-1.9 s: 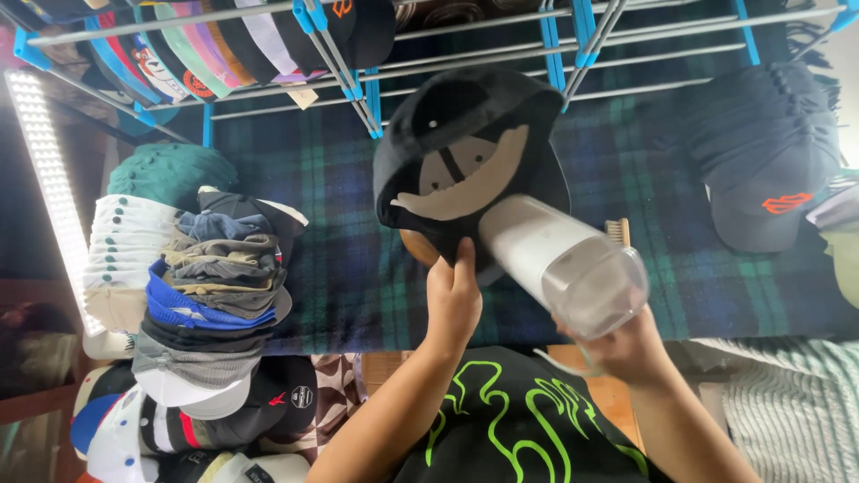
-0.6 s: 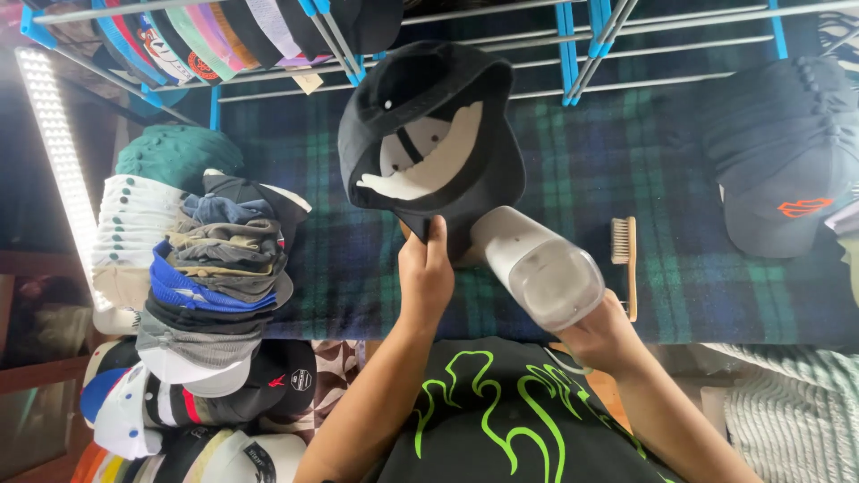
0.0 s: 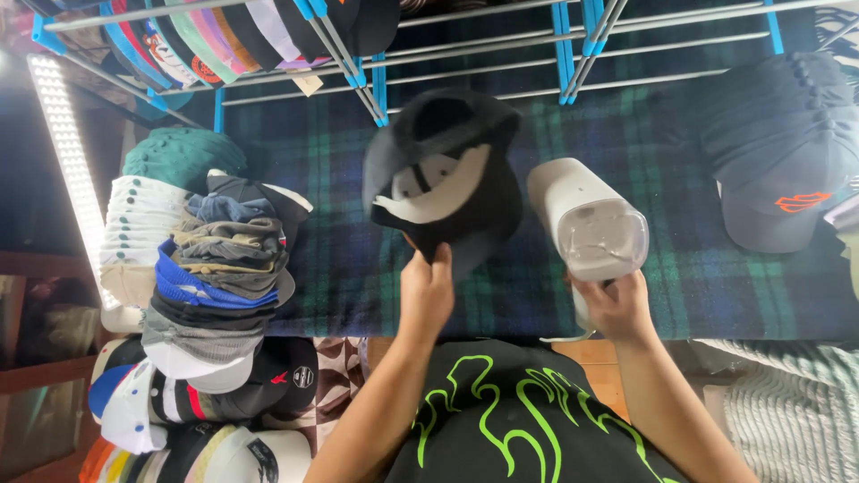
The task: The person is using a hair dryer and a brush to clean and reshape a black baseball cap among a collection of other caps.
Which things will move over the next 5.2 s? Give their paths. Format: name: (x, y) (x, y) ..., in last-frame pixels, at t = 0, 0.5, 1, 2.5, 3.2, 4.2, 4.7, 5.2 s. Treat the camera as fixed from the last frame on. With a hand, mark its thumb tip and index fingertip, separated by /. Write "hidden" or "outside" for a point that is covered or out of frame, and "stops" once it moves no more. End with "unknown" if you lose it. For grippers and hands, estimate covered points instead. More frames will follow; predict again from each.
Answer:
black baseball cap with orange logo: (444, 177) (440, 199) (452, 192) (417, 178) (425, 18) (384, 32) (380, 29) outside
white hair dryer: (587, 221) (558, 220) (569, 212) stops
left hand: (441, 246)/(446, 246) (444, 271)/(451, 267) (466, 249)/(470, 246) (379, 127)/(403, 142) (315, 58)/(314, 47) (306, 34)/(294, 26) (289, 35)/(282, 27) (334, 145)/(334, 141)
right hand: (569, 276)/(580, 256) (553, 270)/(558, 224) (559, 234)/(536, 231) (486, 160)/(483, 155) (478, 3)/(478, 0) (414, 10)/(415, 36) (414, 8)/(409, 24) (470, 83)/(475, 56)

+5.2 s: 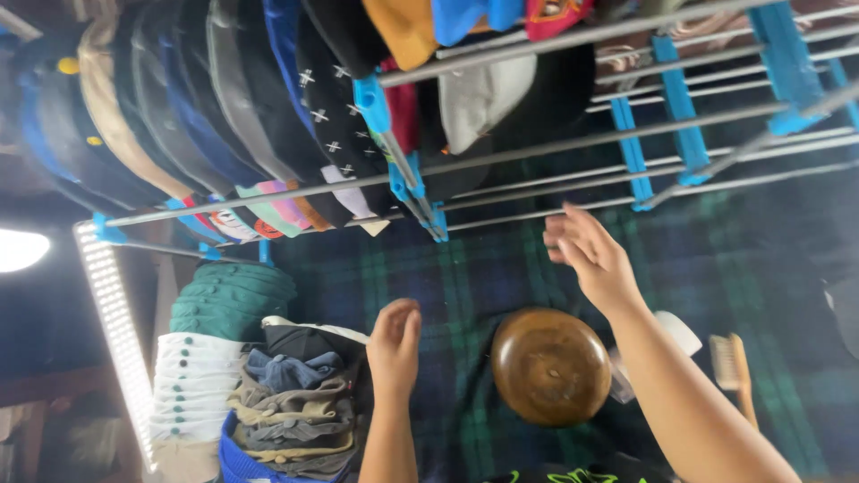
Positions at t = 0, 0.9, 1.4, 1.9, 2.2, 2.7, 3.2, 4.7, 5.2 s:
black baseball cap with orange logo: outside outside outside outside outside (587, 414) (558, 353) (563, 376) (556, 388)
left hand: (414, 313)/(411, 305) (746, 440)/(750, 436) (849, 440)/(843, 434) (835, 439)/(823, 430) (775, 408)/(771, 399) (598, 425)/(597, 413) (479, 375)/(491, 365) (500, 330)/(511, 317) (480, 375)/(482, 345)
right hand: (567, 242)/(566, 210) outside outside outside outside (674, 390)/(662, 369) (654, 364)/(644, 353) (594, 463)/(618, 419) (660, 394)/(665, 363)

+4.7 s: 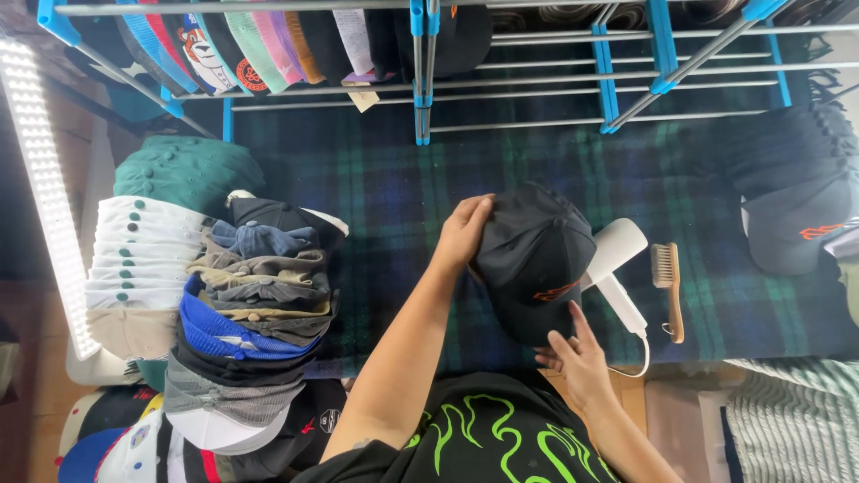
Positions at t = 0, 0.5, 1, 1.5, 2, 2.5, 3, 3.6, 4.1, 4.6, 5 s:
black baseball cap with orange logo: (447, 38) (447, 38) (447, 38) (447, 38) (447, 38) (457, 53) (442, 32) (491, 46) (577, 91) (783, 180) (840, 219)
left hand: (486, 202)/(494, 199) (467, 238)/(468, 215) (494, 210)/(498, 200) (521, 197)/(508, 191) (496, 218)/(489, 200) (410, 71)/(383, 50) (411, 54)/(403, 28) (405, 97)/(404, 80) (530, 107)/(525, 99) (756, 197)/(731, 213) (742, 198)/(729, 193)
right hand: (553, 336)/(574, 304) (620, 261)/(627, 236) (584, 241)/(581, 218) (555, 212)/(549, 194) (553, 188)/(550, 175) (502, 36)/(505, 38) (481, 43)/(478, 53) (550, 56)/(553, 56) (610, 155)/(614, 153) (723, 242)/(719, 227) (765, 273)/(769, 267)

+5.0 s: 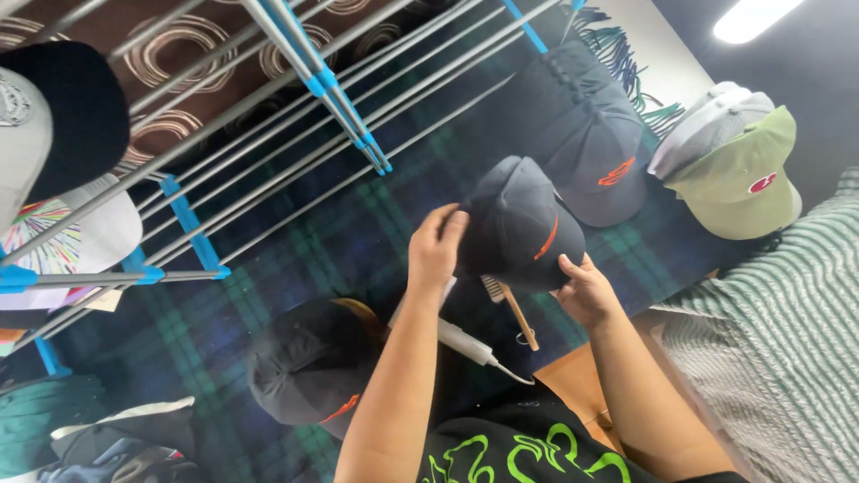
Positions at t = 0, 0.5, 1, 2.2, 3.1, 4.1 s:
black baseball cap with orange logo: (521, 225) (515, 160) (472, 168) (463, 169) (478, 170) (478, 170)
white hair dryer: (443, 326) (443, 326) (443, 326) (443, 326) (424, 306) (429, 294)
wooden brush: (513, 309) (526, 320) (515, 339) (504, 311) (489, 312) (337, 378)
left hand: (462, 219)/(460, 212) (518, 280)/(497, 250) (506, 306)/(494, 285) (514, 316)/(497, 281) (296, 398)/(266, 379) (282, 423)/(251, 390)
right hand: (557, 254)/(562, 244) (545, 205)/(552, 198) (493, 214)/(501, 204) (491, 217)/(505, 212) (468, 349)/(466, 326) (371, 381)/(352, 368)

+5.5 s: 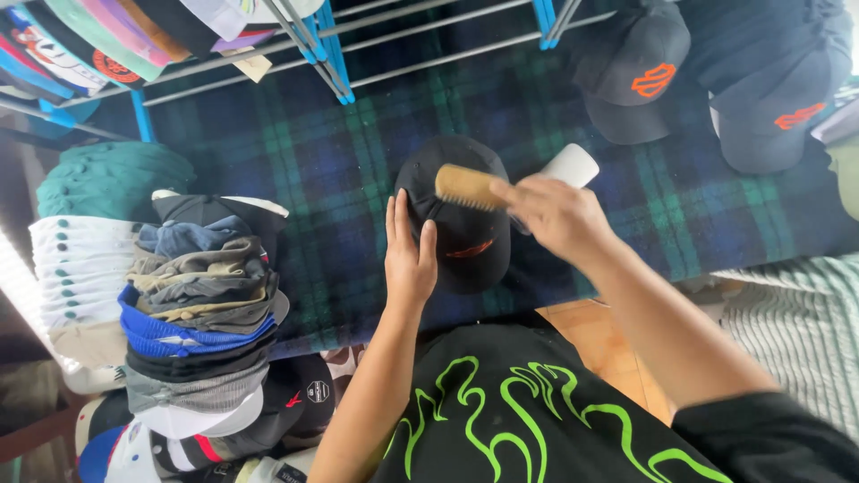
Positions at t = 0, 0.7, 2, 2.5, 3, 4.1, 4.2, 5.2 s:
wooden brush: (483, 192) (456, 147) (405, 130) (368, 196) (403, 266) (560, 170) (527, 148) (507, 135)
left hand: (429, 225)/(401, 192) (461, 201)/(389, 186) (449, 247)/(411, 241) (430, 270)/(435, 261) (437, 275)/(442, 268) (402, 212)/(392, 200) (419, 172)/(407, 153) (436, 159)/(431, 138)
right hand: (514, 203)/(509, 195) (491, 144)/(472, 137) (441, 100)/(409, 121) (390, 170)/(393, 171) (401, 226)/(408, 226) (583, 192)/(572, 171) (564, 177)/(545, 143) (534, 158)/(517, 130)

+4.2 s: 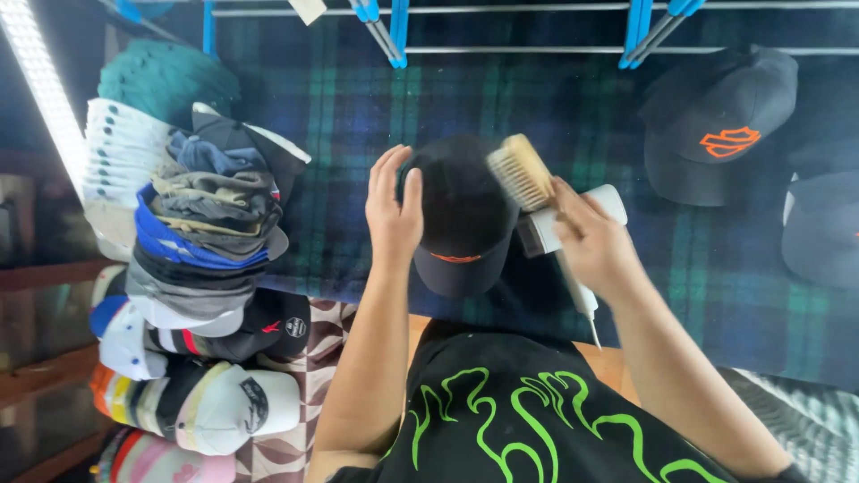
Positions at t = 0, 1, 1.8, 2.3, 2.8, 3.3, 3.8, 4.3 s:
wooden brush: (532, 181) (527, 156) (540, 153) (496, 126) (451, 161) (529, 162) (512, 150) (526, 139)
left hand: (414, 171)/(408, 148) (438, 162)/(440, 139) (420, 160)/(415, 145) (387, 167)/(394, 151) (374, 196)/(399, 179) (379, 201)/(402, 183) stops
right hand: (562, 222)/(555, 180) (551, 187)/(543, 154) (560, 188)/(556, 152) (538, 142)/(510, 123) (511, 154)/(474, 149) (553, 198)/(545, 166) (547, 188)/(536, 155) (557, 174)/(541, 146)

